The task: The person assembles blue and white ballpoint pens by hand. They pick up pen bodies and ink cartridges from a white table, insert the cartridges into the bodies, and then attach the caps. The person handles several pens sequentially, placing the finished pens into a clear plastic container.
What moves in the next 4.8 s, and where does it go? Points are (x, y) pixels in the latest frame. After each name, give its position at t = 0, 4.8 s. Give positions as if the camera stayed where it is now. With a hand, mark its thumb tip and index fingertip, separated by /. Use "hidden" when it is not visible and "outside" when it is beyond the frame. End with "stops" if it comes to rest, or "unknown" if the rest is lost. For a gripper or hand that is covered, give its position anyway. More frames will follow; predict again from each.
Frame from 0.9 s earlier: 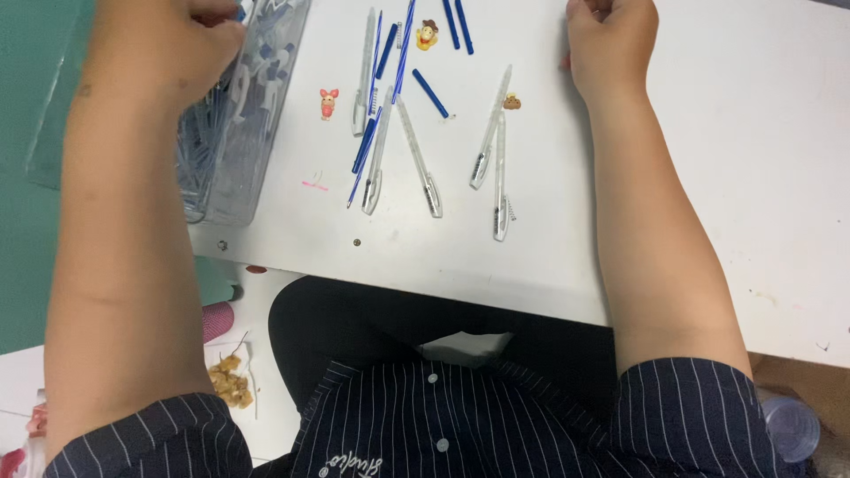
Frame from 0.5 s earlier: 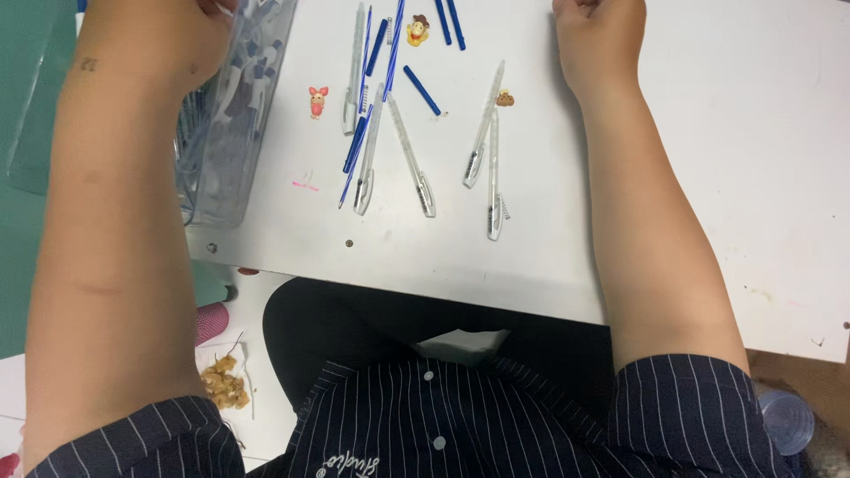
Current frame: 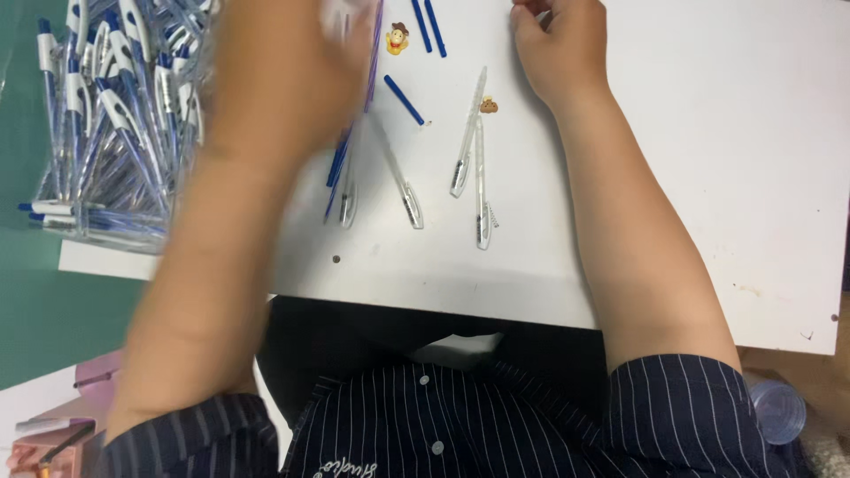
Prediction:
left hand: (372, 3)/outside outside/(342, 14)
right hand: (523, 11)/(515, 10) (393, 59)/(371, 64)

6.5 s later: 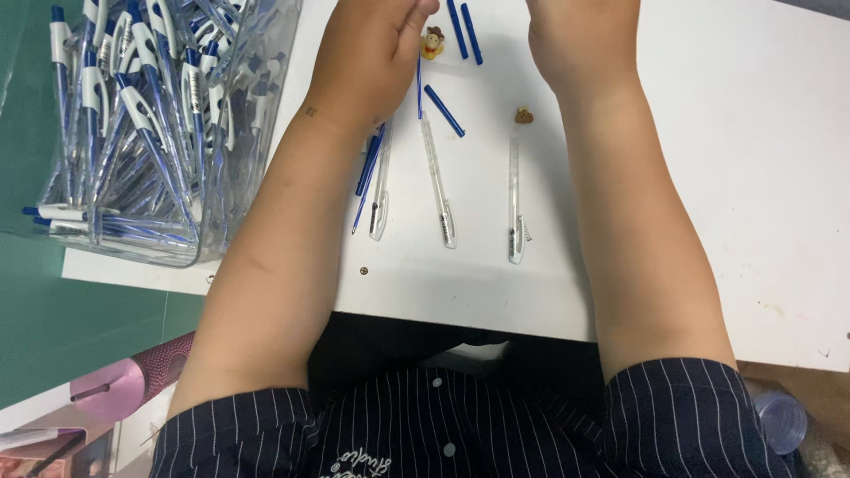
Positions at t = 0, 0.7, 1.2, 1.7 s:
short blue plastic tube: (471, 35) (456, 37) (458, 47) hidden
left hand: (425, 2)/(432, 9) (400, 1)/(407, 17) outside/(412, 28) outside/(428, 36)

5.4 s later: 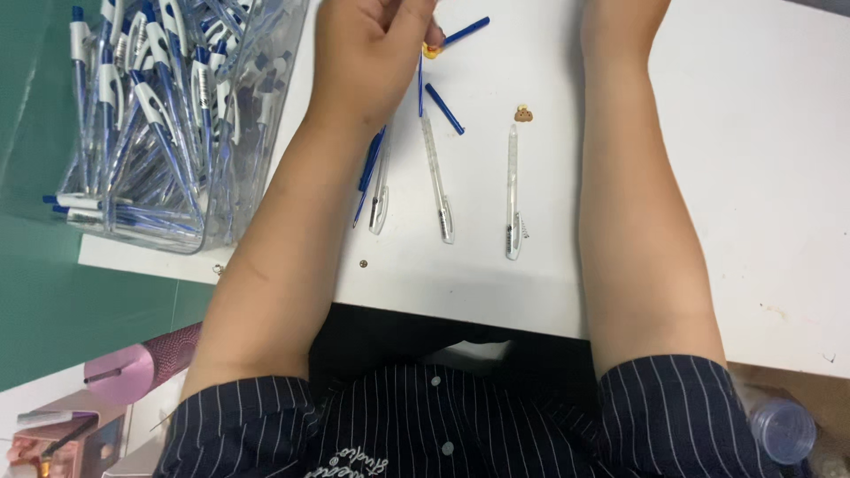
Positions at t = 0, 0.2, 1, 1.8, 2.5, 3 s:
clear pen barrel with white clip: (513, 191) (513, 191) (521, 220) (505, 142) (477, 15) hidden
right hand: (517, 25)/(540, 23) (516, 47)/(535, 43) (569, 119)/(573, 111) (595, 208)/(598, 195) outside/(592, 11) unknown

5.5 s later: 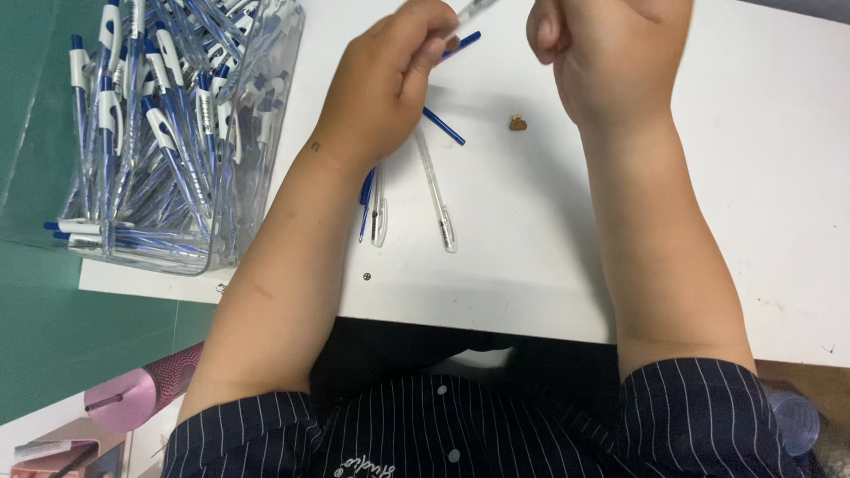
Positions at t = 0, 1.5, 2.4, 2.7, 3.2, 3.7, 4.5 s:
clear pen barrel with white clip: (462, 16) (430, 9) (456, 35) (456, 57) (454, 34) (462, 47) (460, 44)
left hand: (432, 41)/(448, 39) (389, 31)/(417, 8) (408, 46)/(422, 51) (409, 66)/(427, 71) (411, 50)/(431, 61) (423, 59)/(447, 80) (434, 50)/(453, 73)
right hand: outside/(578, 35) outside/(594, 10) outside/(509, 28) (520, 18)/(501, 46) (549, 14)/(542, 19) outside (553, 1)/(546, 24)

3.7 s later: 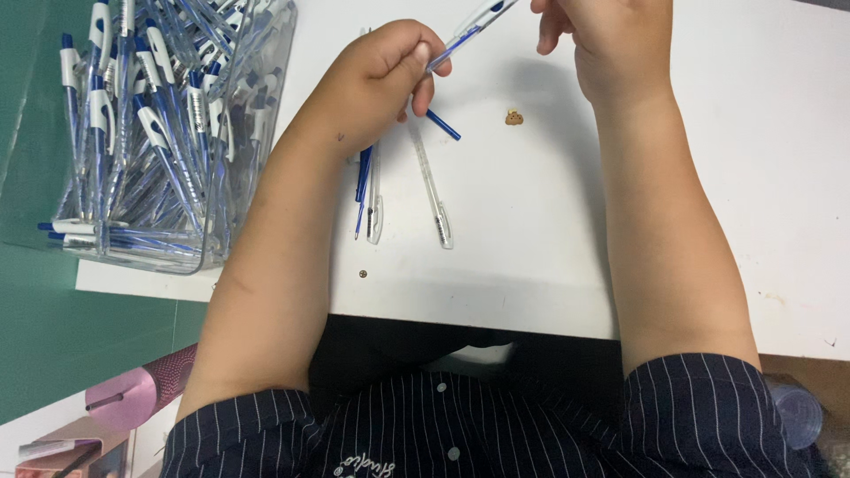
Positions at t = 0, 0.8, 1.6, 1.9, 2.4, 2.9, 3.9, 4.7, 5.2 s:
clear pen barrel with white clip: (458, 41) (456, 38) (463, 44) (463, 44) (459, 39) (458, 40) hidden hidden (173, 28)
left hand: (419, 54)/(443, 75) (430, 45)/(450, 67) (432, 56)/(451, 75) (430, 58)/(448, 75) (426, 52)/(446, 73) (431, 50)/(448, 70) (397, 0)/(404, 40) (211, 29)/outside (357, 30)/(355, 41)
right hand: outside outside/(543, 17) outside/(542, 9) (534, 1)/(547, 43) outside/(530, 12) outside/(526, 4) outside/(581, 17) unknown

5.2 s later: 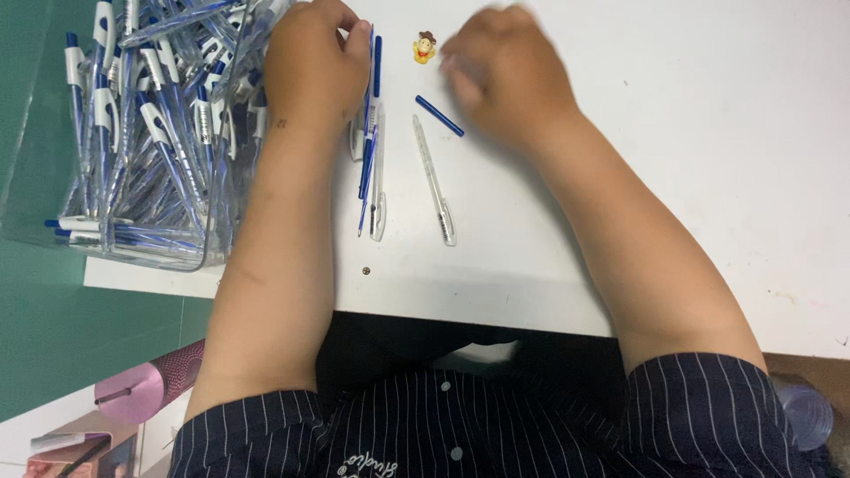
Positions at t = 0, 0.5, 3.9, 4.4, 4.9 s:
clear pen barrel with white clip: (380, 174) (380, 174) (415, 26) (428, 33) hidden
short blue plastic tube: (440, 116) (450, 100) (457, 105) stops
left hand: (360, 24)/(359, 35) (371, 16)/(373, 24) (411, 37)/(431, 6) (420, 46)/(444, 4) (401, 12)/(408, 53)
right hand: (453, 69)/(445, 56) (450, 105)/(435, 97) unknown

